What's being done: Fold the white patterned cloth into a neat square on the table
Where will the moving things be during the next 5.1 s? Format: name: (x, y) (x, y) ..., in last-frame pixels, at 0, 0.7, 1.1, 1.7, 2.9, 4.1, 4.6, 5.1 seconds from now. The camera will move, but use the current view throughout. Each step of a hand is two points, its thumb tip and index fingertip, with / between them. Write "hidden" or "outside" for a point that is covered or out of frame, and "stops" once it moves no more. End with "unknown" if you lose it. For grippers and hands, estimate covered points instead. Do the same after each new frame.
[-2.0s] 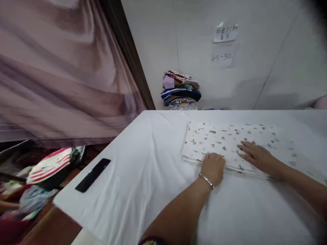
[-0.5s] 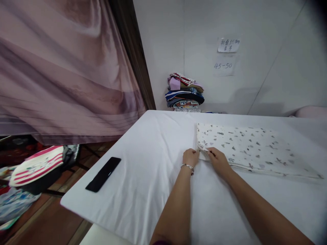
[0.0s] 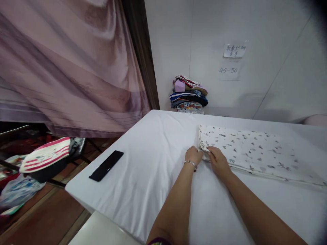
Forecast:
white patterned cloth: (249, 149) (247, 150) (248, 151) (243, 150) (247, 148) (248, 149) (248, 148) (244, 148)
left hand: (200, 154)/(199, 153) (198, 152)/(198, 150) (201, 150)/(196, 150) (197, 149)/(195, 148) (223, 160)/(221, 161) (229, 162)/(227, 164) (232, 162)/(233, 161) (233, 162)/(231, 162)
right hand: (209, 153)/(206, 150) (203, 157)/(200, 153) (203, 160)/(199, 155) (262, 173)/(256, 166) (250, 165)/(244, 164) (251, 171)/(245, 168) (259, 168)/(252, 164) (257, 169)/(250, 165)

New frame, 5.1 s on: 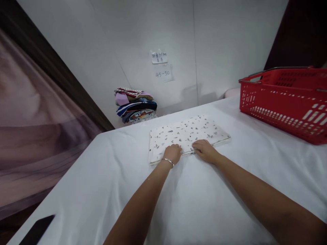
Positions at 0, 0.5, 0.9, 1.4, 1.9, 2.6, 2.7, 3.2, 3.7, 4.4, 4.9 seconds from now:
left hand: (181, 153)/(181, 153) (180, 153)/(181, 152) (194, 151)/(194, 148) (201, 147)/(201, 146) (200, 147)/(201, 145) (199, 149)/(201, 145) (199, 149)/(201, 145) (199, 149)/(202, 145) (199, 149)/(202, 145) (199, 149)/(202, 145) (197, 148)/(200, 147)
right hand: (196, 150)/(192, 149) (196, 148)/(192, 148) (226, 130)/(226, 132) (221, 129)/(223, 130) (219, 132)/(223, 134) (221, 135)/(224, 134) (221, 137)/(225, 135) (222, 139)/(227, 137) (224, 136)/(228, 135) (224, 138)/(227, 135) (227, 138)/(229, 136)

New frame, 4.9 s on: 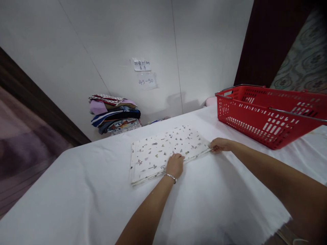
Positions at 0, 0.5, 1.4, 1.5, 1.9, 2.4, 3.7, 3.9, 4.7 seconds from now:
left hand: (182, 161)/(185, 159) (196, 146)/(195, 142) (195, 130)/(191, 126) (195, 131)/(191, 127) (202, 154)/(201, 150) (196, 152)/(200, 150) (201, 154)/(202, 153) (198, 156)/(199, 154) (171, 168)/(174, 165)
right hand: (209, 148)/(210, 147) (208, 148)/(210, 146) (209, 147)/(211, 146) (209, 146)/(211, 145) (210, 146)/(211, 144) (211, 145)/(209, 142) (209, 149)/(203, 148) (206, 152)/(200, 152) (207, 152)/(201, 152)

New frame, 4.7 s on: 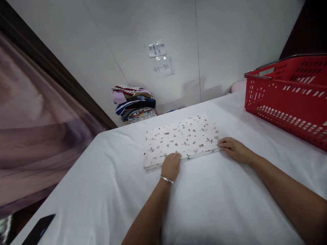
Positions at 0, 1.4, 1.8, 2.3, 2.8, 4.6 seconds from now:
left hand: (180, 160)/(183, 157) (194, 154)/(194, 152) (193, 153)/(194, 152) (197, 153)/(199, 154) (196, 151)/(197, 151) (197, 150)/(198, 148)
right hand: (223, 148)/(216, 147) (206, 149)/(202, 150) stops

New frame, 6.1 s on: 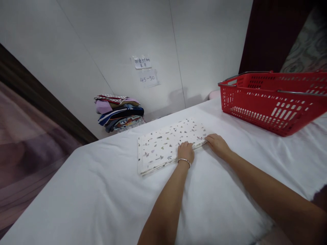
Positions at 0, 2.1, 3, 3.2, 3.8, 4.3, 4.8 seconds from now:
white patterned cloth: (172, 143) (172, 143) (175, 145) (176, 144) (181, 144) stops
left hand: (191, 150)/(192, 146) (193, 151)/(194, 150) (194, 157)/(200, 150) (194, 158)/(201, 151) (192, 160)/(196, 153) (169, 170)/(168, 162) (162, 170)/(163, 166)
right hand: (208, 142)/(204, 140) (212, 138)/(216, 139) (218, 140)/(218, 139) (219, 141)/(219, 133) (208, 154)/(203, 145) (205, 156)/(200, 145) (180, 162)/(175, 162)

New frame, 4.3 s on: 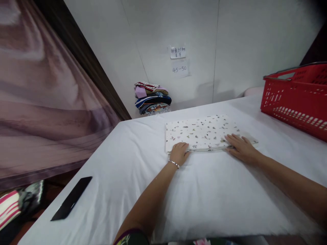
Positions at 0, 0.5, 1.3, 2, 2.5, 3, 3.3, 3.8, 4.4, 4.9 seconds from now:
white patterned cloth: (204, 133) (205, 133) (205, 133) (205, 134) (203, 134) (201, 134) (199, 134) (199, 134) (197, 136) (200, 137)
left hand: (189, 152)/(190, 146) (183, 151)/(184, 148) (171, 153)/(174, 150) (169, 148)/(165, 145) (169, 150)/(168, 149) (169, 148)/(168, 148) (168, 148)/(165, 145) (167, 146)/(163, 143) stops
right hand: (227, 149)/(224, 138) (200, 148)/(195, 147) (198, 149)/(194, 147) (185, 156)/(180, 150) (184, 157)/(179, 150) (197, 143)/(197, 138) (198, 137)/(198, 131) (200, 134)/(201, 128) (206, 123)/(208, 120) (209, 124)/(210, 121)

